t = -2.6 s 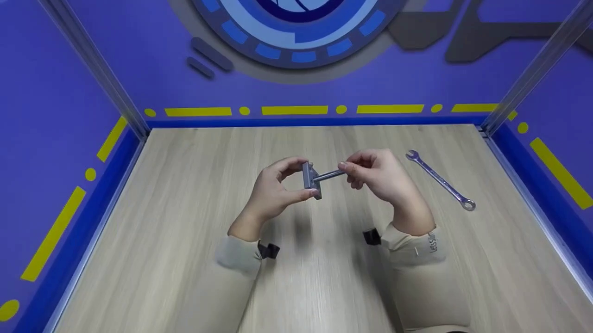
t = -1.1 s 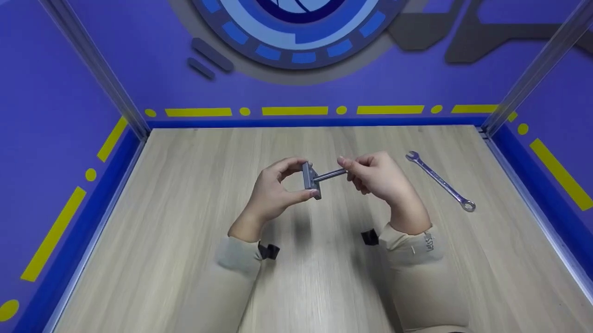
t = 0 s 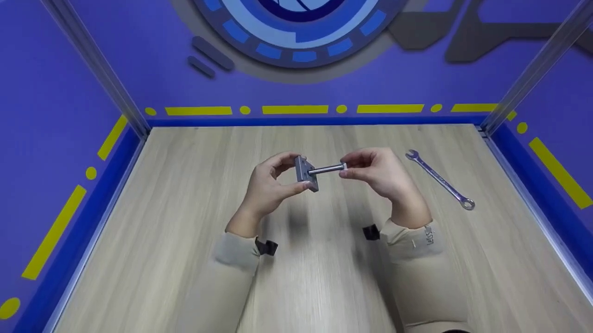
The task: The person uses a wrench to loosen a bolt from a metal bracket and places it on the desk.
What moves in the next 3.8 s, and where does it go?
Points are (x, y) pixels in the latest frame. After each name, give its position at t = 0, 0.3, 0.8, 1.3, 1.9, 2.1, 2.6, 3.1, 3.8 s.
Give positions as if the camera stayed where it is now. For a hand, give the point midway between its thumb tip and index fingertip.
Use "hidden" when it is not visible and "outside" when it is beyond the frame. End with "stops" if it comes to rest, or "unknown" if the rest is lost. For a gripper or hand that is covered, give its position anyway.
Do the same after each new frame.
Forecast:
gray square metal bracket: (307, 173) (304, 173) (292, 165) (285, 167) (281, 176) (282, 179) (279, 187) (280, 191) (282, 197)
silver hex bolt: (328, 169) (325, 169) (320, 164) (327, 165) (329, 173) (329, 180) (331, 189) (332, 193) (333, 194)
left hand: (310, 173) (307, 172) (292, 167) (284, 169) (280, 178) (280, 181) (280, 189) (279, 194) (281, 202)
right hand: (344, 172) (339, 172) (334, 169) (341, 171) (343, 178) (342, 183) (345, 193) (345, 198) (346, 200)

